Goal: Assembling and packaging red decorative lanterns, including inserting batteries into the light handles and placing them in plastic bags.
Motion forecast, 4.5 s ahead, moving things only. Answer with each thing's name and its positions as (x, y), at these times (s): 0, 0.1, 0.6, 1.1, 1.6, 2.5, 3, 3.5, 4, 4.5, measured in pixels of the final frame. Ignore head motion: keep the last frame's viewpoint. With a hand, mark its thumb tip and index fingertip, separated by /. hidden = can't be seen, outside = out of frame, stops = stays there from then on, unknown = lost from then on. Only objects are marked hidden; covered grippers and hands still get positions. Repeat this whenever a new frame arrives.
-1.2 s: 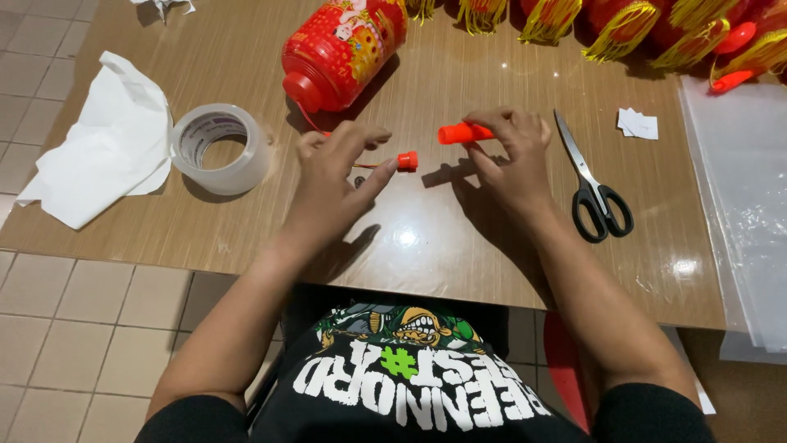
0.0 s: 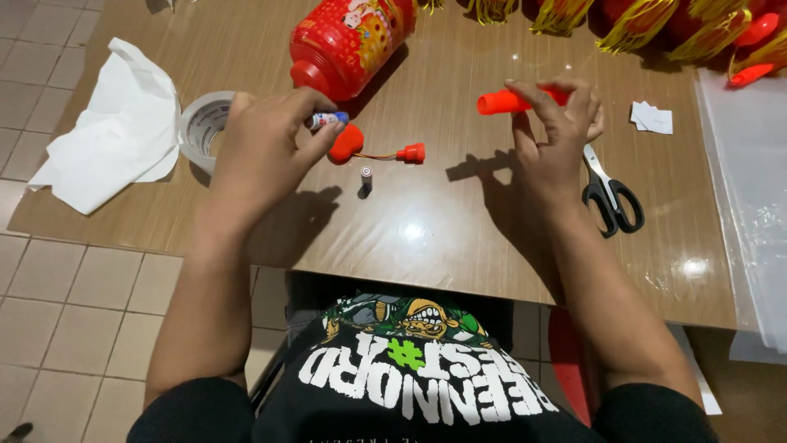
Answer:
red tubular lantern handle: (519, 100) (512, 103) (489, 112) (495, 110) (494, 110) (437, 102) (439, 106) (440, 106) (440, 105) (435, 108)
red handle cap with wire: (412, 154) (412, 154) (412, 154) (412, 154) (414, 142) (392, 94) stops
small AA battery: (327, 119) (321, 147) (345, 178) stops
left hand: (340, 119)/(333, 116) (331, 145)/(320, 141) (350, 187)/(343, 179) (363, 183)/(353, 149) (408, 162)/(402, 143) (399, 101)/(399, 96) (398, 110)/(402, 99) (397, 109)/(396, 114) (399, 112)/(402, 99) (398, 108)/(406, 94)
right hand: (519, 111)/(510, 83) (510, 118)/(501, 87) (480, 125)/(491, 93) (480, 124)/(494, 93) (481, 124)/(506, 103) (445, 119)/(443, 91) (446, 118)/(444, 95) (448, 118)/(446, 100) (444, 116)/(442, 93) (444, 116)/(438, 100)

